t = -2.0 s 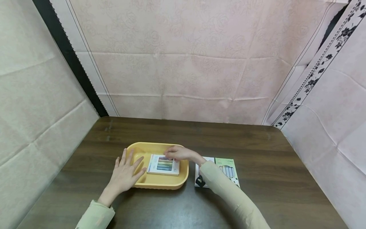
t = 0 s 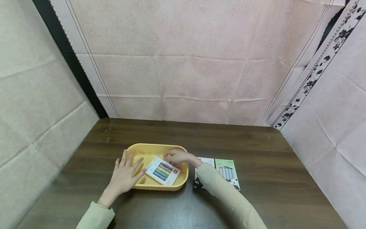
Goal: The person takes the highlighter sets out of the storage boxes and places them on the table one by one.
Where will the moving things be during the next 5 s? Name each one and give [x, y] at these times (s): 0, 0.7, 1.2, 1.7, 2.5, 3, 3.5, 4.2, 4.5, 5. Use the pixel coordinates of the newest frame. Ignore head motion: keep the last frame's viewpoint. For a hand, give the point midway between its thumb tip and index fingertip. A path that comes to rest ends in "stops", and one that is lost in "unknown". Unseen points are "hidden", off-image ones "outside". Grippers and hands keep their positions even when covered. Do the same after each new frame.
white highlighter box: [162, 171] [162, 172] [160, 173] [158, 177] stops
right hand: [163, 159] [161, 158] [161, 159] [159, 161] [159, 162] [160, 163] [162, 165] [163, 166] [164, 167] [166, 169]

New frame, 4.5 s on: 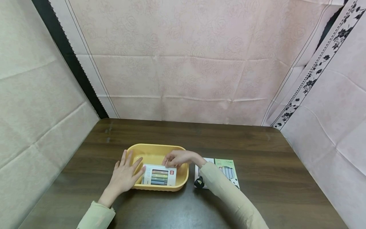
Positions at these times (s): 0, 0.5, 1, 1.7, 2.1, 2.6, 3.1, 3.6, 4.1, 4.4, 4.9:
white highlighter box: [159, 176] [159, 176] [159, 176] [159, 176] [159, 176] [160, 174] [161, 172] [162, 167] [163, 165] [163, 164] [167, 161]
right hand: [164, 167] [165, 169] [165, 169] [165, 169] [164, 169] [165, 168] [167, 164] [168, 160] [170, 159] [171, 159] [174, 158]

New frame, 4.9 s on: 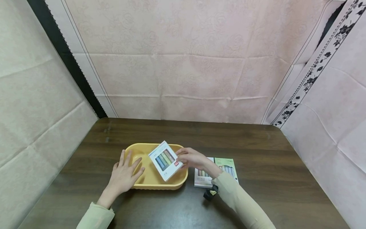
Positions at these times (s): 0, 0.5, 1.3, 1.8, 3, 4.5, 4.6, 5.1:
white highlighter box: [166, 161] [169, 159] [173, 159] [175, 158] [186, 160] [196, 165] [197, 165] [202, 166]
right hand: [174, 158] [177, 158] [181, 158] [184, 159] [193, 161] [203, 166] [204, 166] [209, 166]

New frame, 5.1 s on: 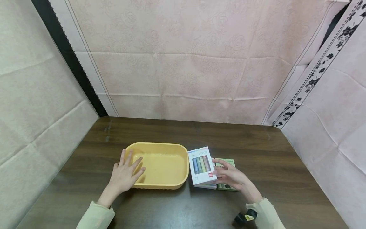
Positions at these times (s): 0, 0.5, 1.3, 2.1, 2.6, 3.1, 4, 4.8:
white highlighter box: [202, 166] [208, 166] [215, 169] [220, 171] [225, 172] [229, 173] [241, 173] [247, 173]
right hand: [210, 167] [216, 167] [224, 170] [230, 171] [235, 173] [239, 175] [252, 176] [257, 177]

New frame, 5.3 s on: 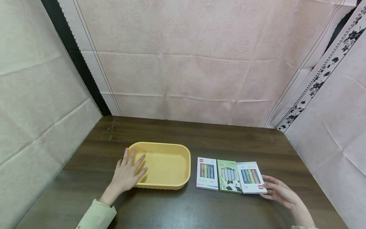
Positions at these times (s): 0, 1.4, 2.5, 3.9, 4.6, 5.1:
right hand: [263, 181] [259, 181] [259, 179] [261, 178] [263, 177] [259, 172]

